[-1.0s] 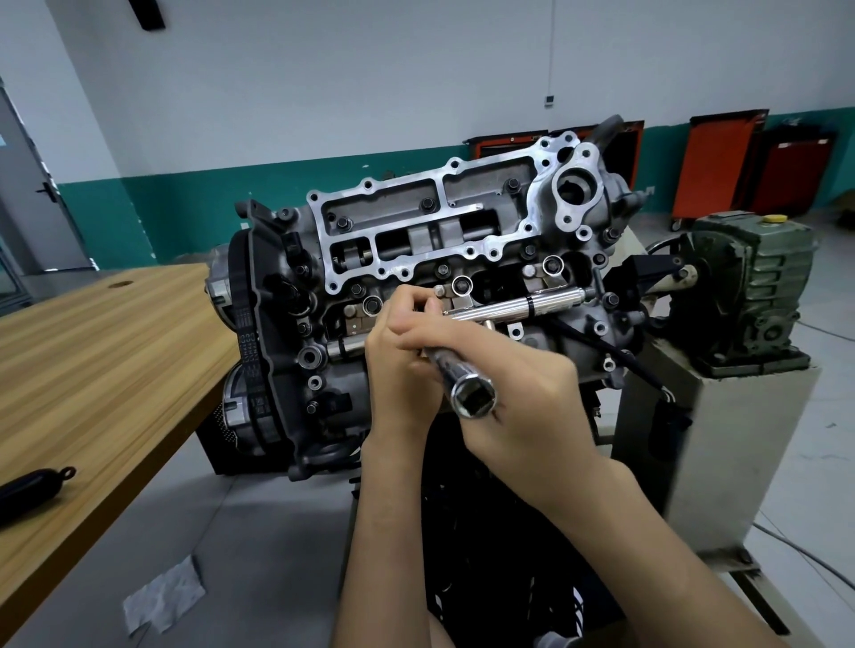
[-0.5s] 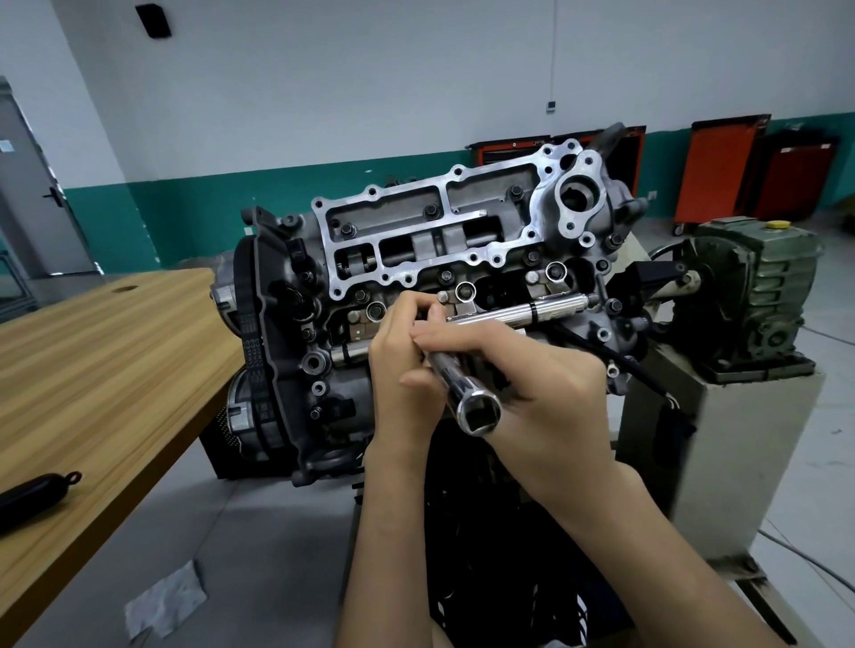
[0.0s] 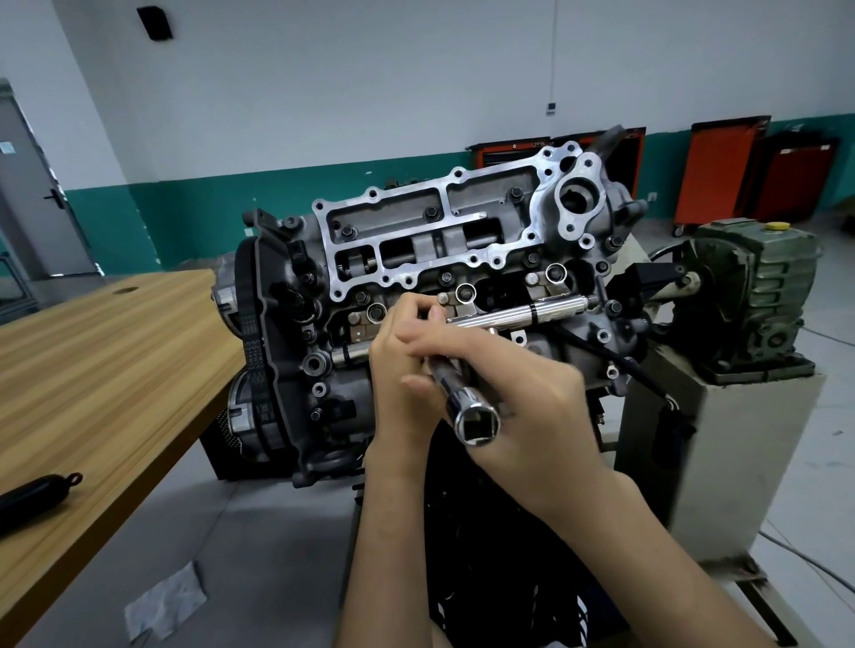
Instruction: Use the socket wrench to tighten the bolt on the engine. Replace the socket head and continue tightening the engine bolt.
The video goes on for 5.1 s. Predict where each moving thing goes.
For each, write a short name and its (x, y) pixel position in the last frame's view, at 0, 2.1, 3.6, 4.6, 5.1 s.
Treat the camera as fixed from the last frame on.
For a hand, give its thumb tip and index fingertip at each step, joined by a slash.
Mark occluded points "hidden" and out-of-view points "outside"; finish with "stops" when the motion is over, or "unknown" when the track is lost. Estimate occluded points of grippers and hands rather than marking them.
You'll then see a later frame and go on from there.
chrome socket wrench extension bar: (457, 387) hidden hidden (685, 387) outside

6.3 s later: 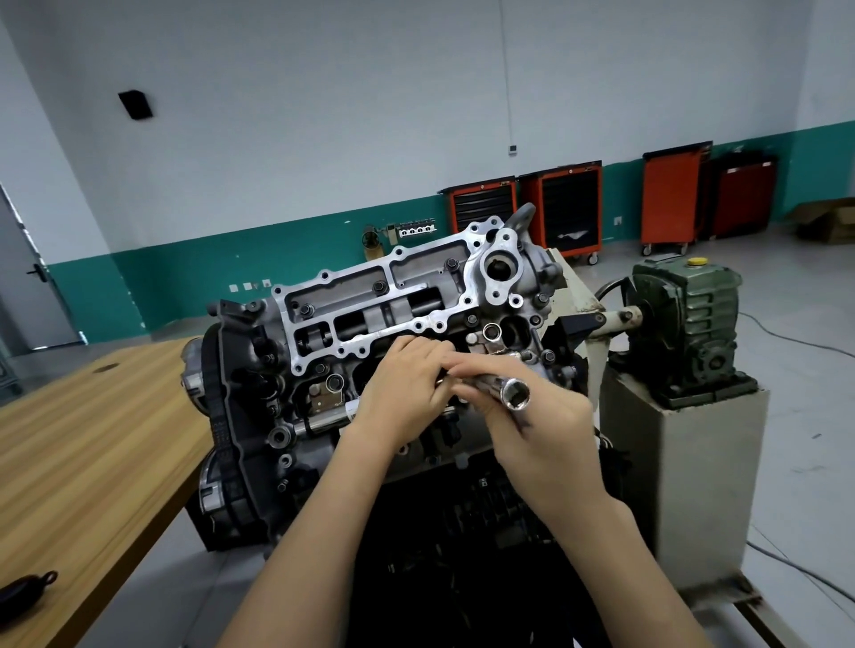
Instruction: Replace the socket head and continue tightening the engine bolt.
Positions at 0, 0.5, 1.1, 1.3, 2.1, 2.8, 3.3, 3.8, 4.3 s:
chrome socket wrench extension bar: (484, 382) (491, 385) (484, 384) (490, 390) (483, 401) (484, 399) (479, 390) (481, 396) (489, 396)
right hand: (465, 387)/(462, 362) (463, 385)/(474, 360) (459, 392)/(459, 367) (457, 395)/(454, 367) (459, 403)/(447, 371) (452, 398)/(447, 367) (449, 393)/(458, 365) (452, 399)/(453, 369) (456, 399)/(446, 374)

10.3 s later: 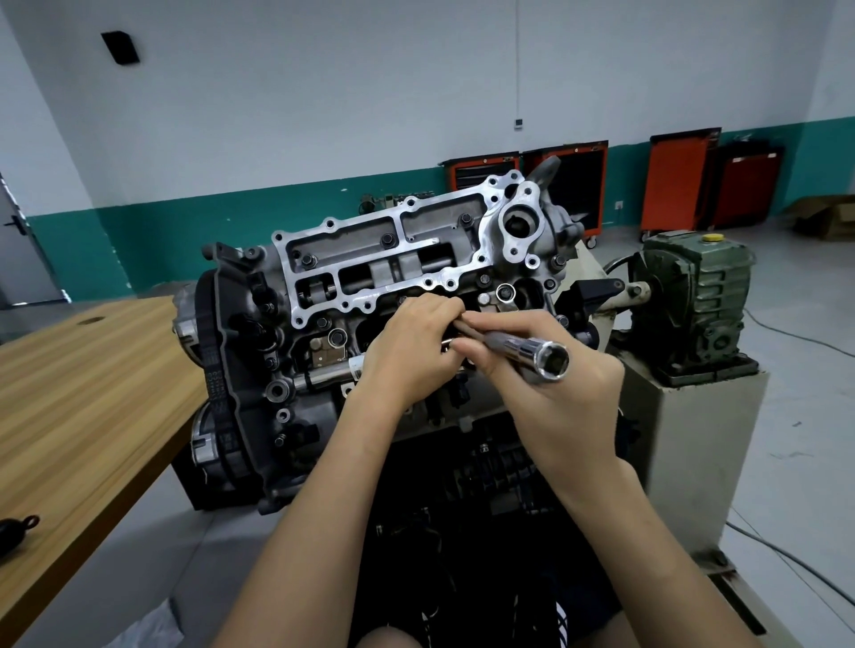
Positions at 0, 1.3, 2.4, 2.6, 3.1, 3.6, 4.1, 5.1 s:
right hand: (471, 340)/(481, 317) (480, 344)/(475, 316) (475, 345)/(472, 316) (469, 348)/(469, 319) (463, 351)/(463, 320) (459, 350)/(476, 322) (467, 355)/(464, 322) (465, 353)/(463, 319)

